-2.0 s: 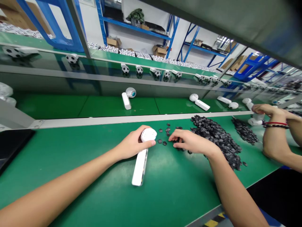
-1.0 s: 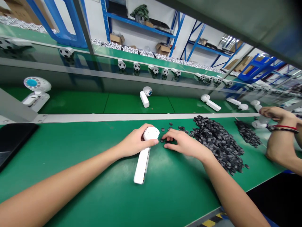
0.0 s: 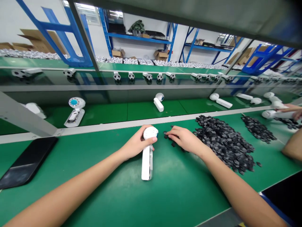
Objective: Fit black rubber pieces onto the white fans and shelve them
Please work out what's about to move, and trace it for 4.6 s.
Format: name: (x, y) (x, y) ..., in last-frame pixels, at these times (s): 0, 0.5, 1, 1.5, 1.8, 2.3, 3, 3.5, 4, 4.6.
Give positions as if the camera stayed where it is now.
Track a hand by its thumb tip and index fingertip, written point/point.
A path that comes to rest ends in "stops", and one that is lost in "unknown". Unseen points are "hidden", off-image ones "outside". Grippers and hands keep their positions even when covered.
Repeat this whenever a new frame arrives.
white handheld fan: (148, 152) (147, 152) (151, 139) (155, 139) (155, 139) (142, 132) (149, 136) (147, 133) (152, 135) (151, 136)
small black rubber piece: (166, 134) (164, 133) (163, 145) (160, 145) (160, 146) hidden hidden hidden hidden hidden
small black rubber piece: hidden hidden hidden hidden hidden hidden (164, 136) (161, 139) (158, 146) (157, 147)
left hand: (158, 138)/(155, 129) (157, 137)/(153, 129) (156, 147)/(155, 127) (165, 155)/(157, 128) (166, 152)/(158, 128) (153, 137)/(148, 123) (154, 148)/(150, 129) (154, 146)/(150, 129) (158, 154)/(154, 132) (163, 153)/(152, 133)
right hand: (170, 135)/(164, 135) (168, 133)/(165, 134) (162, 147)/(167, 152) (158, 147)/(162, 151) (158, 145)/(163, 150) (169, 131)/(166, 130) (167, 139)/(163, 136) (163, 139)/(161, 139) (156, 148)/(160, 150) (157, 146)/(156, 131)

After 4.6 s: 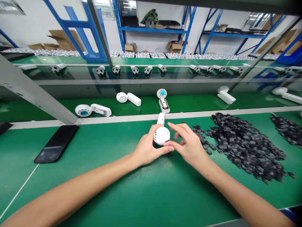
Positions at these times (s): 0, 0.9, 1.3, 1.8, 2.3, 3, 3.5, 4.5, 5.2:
white handheld fan: (161, 131) (158, 131) (158, 125) (156, 125) (159, 128) (159, 126) (157, 121) (166, 124) (154, 97)
small black rubber piece: hidden hidden (180, 132) (165, 138) (165, 143) hidden hidden hidden hidden
small black rubber piece: hidden hidden hidden hidden hidden (184, 136) (176, 137) hidden hidden
left hand: (173, 149)/(163, 127) (167, 141)/(162, 128) (165, 145)/(161, 130) (164, 145)/(166, 129) (170, 150)/(166, 137) (164, 139)/(162, 135) (163, 139)/(159, 123) (167, 139)/(162, 132) (146, 101)/(142, 94)
right hand: (167, 141)/(167, 126) (183, 130)/(178, 131) (182, 132)/(179, 134) (166, 140)/(167, 143) (163, 144)/(171, 146) (185, 136)/(182, 138) (177, 137)/(176, 139) (166, 138)/(165, 143) (186, 125)/(183, 125)

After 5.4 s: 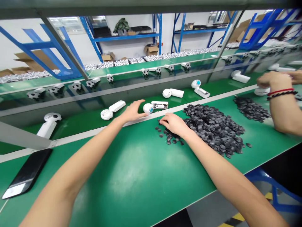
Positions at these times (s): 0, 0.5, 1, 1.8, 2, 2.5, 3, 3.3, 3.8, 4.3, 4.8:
white handheld fan: (155, 107) (154, 105) (142, 119) (152, 147) (153, 148) (155, 148) (156, 148) (155, 148) (151, 150) (149, 142) (155, 134)
small black rubber piece: hidden hidden hidden (150, 131) (140, 136) (138, 139) (140, 138) (142, 137) hidden hidden hidden
small black rubber piece: hidden hidden hidden hidden hidden hidden hidden hidden (160, 127) (151, 128) (140, 140)
left hand: (147, 115)/(144, 101) (152, 102)/(147, 95) (123, 111)/(127, 109) (133, 129)/(136, 125) (134, 130)/(137, 126) (138, 134)/(139, 128) (144, 141)/(140, 128) (143, 141)/(140, 129) (138, 138)/(138, 131) (134, 135)/(129, 122) (145, 149)/(134, 125)
right hand: (161, 121)/(160, 123) (160, 117)/(164, 102) (146, 134)/(146, 128) (149, 126)/(151, 130) (141, 135)/(142, 137) (137, 141)/(140, 141) (140, 140)/(144, 140) (142, 138)/(145, 138) (161, 127)/(161, 128) (151, 129)/(153, 130) (137, 142)/(143, 144)

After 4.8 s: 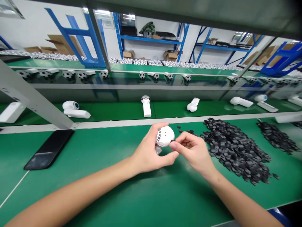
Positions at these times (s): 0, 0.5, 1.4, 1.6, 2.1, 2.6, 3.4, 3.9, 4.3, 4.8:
white handheld fan: (164, 138) (165, 137) (160, 139) (157, 131) (159, 134) (159, 135) (158, 136) (154, 128) stops
small black rubber piece: hidden hidden (177, 132) (173, 138) (164, 144) hidden hidden hidden hidden hidden
left hand: (175, 153)/(168, 126) (178, 148)/(168, 127) (166, 148)/(161, 127) (164, 143)/(161, 126) (172, 153)/(163, 130) (166, 147)/(163, 132) (165, 147)/(161, 134) (163, 146)/(157, 133) (162, 148)/(163, 133) (161, 148)/(164, 134)
right hand: (170, 144)/(174, 147) (177, 138)/(175, 144) (177, 131)/(177, 133) (173, 140)/(172, 139) (162, 146)/(171, 149) (175, 133)/(171, 136) (179, 127)/(176, 126) (174, 135)/(172, 133) (168, 141)/(172, 144) (166, 146)/(164, 144)

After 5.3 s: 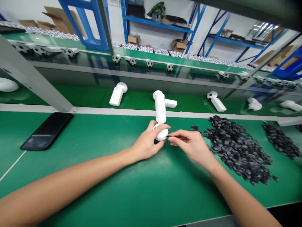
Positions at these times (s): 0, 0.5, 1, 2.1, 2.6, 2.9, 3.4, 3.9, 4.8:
white handheld fan: (161, 119) (166, 121) hidden (161, 119) (161, 122) (165, 118) (175, 128) (171, 129) (140, 93)
small black rubber piece: hidden hidden hidden hidden (184, 137) (178, 134) (168, 142) hidden hidden
right hand: (171, 139)/(169, 138) (167, 143)/(169, 144) (164, 142)/(168, 143) (187, 131)/(183, 131) (185, 137)/(185, 138) (179, 134)/(179, 134) (167, 142)/(169, 144) (167, 141)/(167, 145) (192, 133)/(190, 133)

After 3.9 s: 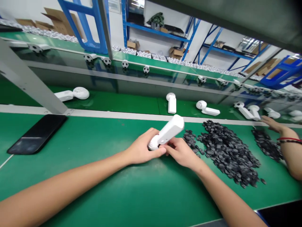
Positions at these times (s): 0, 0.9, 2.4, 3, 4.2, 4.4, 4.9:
white handheld fan: (166, 133) (137, 97) (164, 101) stops
white handheld fan: (71, 95) (71, 95) (135, 100) (154, 148) (151, 148) (151, 147) (153, 142)
left hand: (164, 149)/(164, 140) (140, 101)/(131, 100) (139, 100)/(134, 86) (165, 132)/(162, 127) (164, 137)/(161, 129) (163, 135)/(160, 127) (163, 127)/(160, 122)
right hand: (162, 145)/(162, 149) (187, 137)/(185, 137) (176, 131)/(173, 133) (164, 141)/(165, 145) (182, 135)/(178, 136) (178, 137)/(177, 137) (175, 137)/(174, 139)

